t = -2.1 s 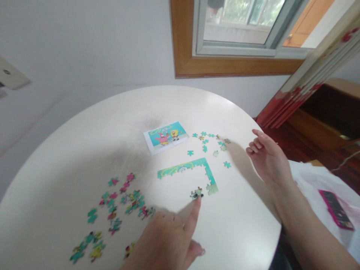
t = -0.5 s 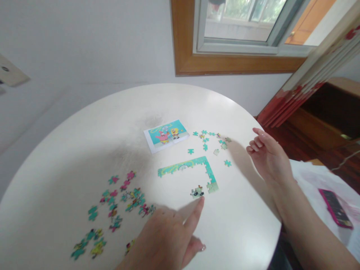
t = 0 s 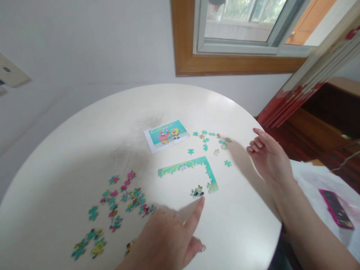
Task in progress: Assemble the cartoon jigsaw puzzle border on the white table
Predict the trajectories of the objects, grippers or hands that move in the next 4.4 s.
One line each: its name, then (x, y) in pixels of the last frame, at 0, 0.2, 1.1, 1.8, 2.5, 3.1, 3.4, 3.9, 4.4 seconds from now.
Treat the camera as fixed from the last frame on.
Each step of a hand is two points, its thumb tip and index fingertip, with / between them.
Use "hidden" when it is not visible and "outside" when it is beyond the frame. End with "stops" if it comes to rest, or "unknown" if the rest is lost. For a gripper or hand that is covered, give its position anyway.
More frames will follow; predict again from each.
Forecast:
left hand: (193, 240)/(201, 201) (192, 243)/(201, 202) (191, 238)/(200, 202) (200, 251)/(197, 204) (199, 267)/(195, 224) outside outside/(29, 263) (49, 269)/(68, 247) outside/(113, 249)
right hand: (258, 133)/(255, 131) (258, 133)/(255, 131) (257, 133)/(254, 131) (253, 135)/(251, 134) (254, 136)/(250, 135) (249, 181)/(243, 176) (212, 227)/(198, 223) (210, 219)/(198, 215) (203, 230)/(188, 226)

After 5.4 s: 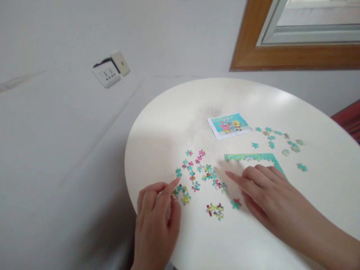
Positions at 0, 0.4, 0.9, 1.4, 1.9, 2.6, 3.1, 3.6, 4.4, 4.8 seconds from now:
left hand: (172, 196)/(178, 180) (173, 194)/(175, 173) (175, 193)/(176, 173) (179, 195)/(185, 175) (177, 193)/(179, 173) (179, 194)/(180, 174) (178, 194)/(182, 175) stops
right hand: (243, 191)/(227, 175) (227, 194)/(216, 182) (229, 193)/(220, 182) (230, 192)/(219, 179) (236, 185)/(223, 174) (278, 162)/(249, 159) (275, 165)/(246, 160) (255, 179)/(230, 177) (233, 186)/(219, 170) (221, 184)/(210, 168)

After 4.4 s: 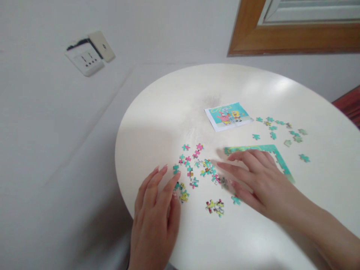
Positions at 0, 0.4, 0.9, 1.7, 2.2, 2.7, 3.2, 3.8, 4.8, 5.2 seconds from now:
teal and yellow puzzle piece: (207, 163) (207, 163) (209, 162) (214, 166) stops
left hand: (172, 194)/(180, 175) (172, 194)/(180, 174) (173, 194)/(179, 174) (171, 194)/(177, 173) (159, 197)/(170, 181) (158, 196)/(172, 184) (170, 194)/(162, 184) (171, 200)/(166, 192) (181, 186)/(182, 183) (172, 190)/(180, 179)
right hand: (233, 182)/(218, 166) (221, 180)/(209, 163) (226, 170)/(213, 156) (222, 167)/(216, 164) (222, 168)/(219, 167) (225, 166)/(219, 165) (232, 169)/(223, 167) (244, 183)/(233, 183) (242, 193)/(228, 195) (244, 175)/(230, 175)

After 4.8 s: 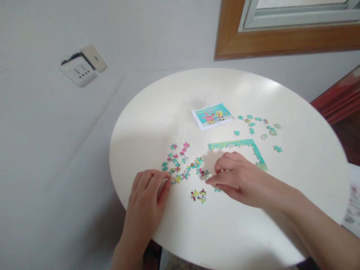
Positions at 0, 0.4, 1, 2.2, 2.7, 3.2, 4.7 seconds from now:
left hand: (168, 181)/(169, 178) (160, 184)/(167, 174) (158, 184)/(166, 174) (166, 191)/(181, 173) (170, 192)/(186, 179) (160, 185)/(170, 171) (173, 185)/(180, 170)
right hand: (220, 183)/(208, 185) (223, 167)/(212, 169) (224, 185)/(216, 186) (215, 187)/(209, 185) (209, 181)/(202, 170) (199, 190)/(192, 170) (201, 180)/(196, 162)

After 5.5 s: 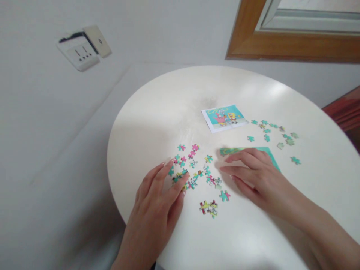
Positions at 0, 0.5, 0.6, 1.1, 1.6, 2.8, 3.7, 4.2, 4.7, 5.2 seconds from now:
left hand: (177, 191)/(188, 175) (176, 191)/(187, 174) (175, 191)/(184, 172) (178, 195)/(195, 181) (178, 196)/(195, 181) unknown
right hand: (234, 176)/(219, 170) (233, 182)/(220, 181) (231, 182)/(220, 181) (226, 184)/(219, 181) (224, 182)/(219, 181) (299, 120)/(285, 123) (298, 132)/(292, 132) (294, 138)/(287, 137) (293, 139)/(289, 141) (297, 131)/(290, 133)

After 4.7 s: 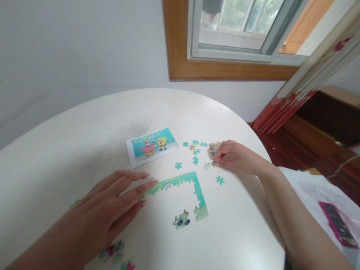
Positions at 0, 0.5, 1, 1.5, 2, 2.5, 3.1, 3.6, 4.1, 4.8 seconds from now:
teal and yellow puzzle piece: (118, 215) (118, 215) (118, 215) (118, 215) (118, 215) (120, 216) (120, 216) (123, 206) (153, 209) (160, 205)
left hand: (138, 201)/(156, 185) (135, 200)/(154, 185) (119, 192)/(140, 179) (99, 200)/(116, 195) (88, 212)/(101, 206) (86, 213)/(100, 207) (99, 221)/(111, 214) (110, 204)/(115, 212) (145, 205)/(143, 215) (153, 204)/(150, 216)
right hand: (218, 161)/(215, 164) (219, 152)/(216, 155) (220, 151)/(217, 152) (193, 187)/(185, 186) (136, 216)/(127, 215) (129, 213)/(121, 213) (124, 215)/(123, 216) (130, 204)/(130, 206) (165, 211)/(155, 209) (168, 210)/(159, 211)

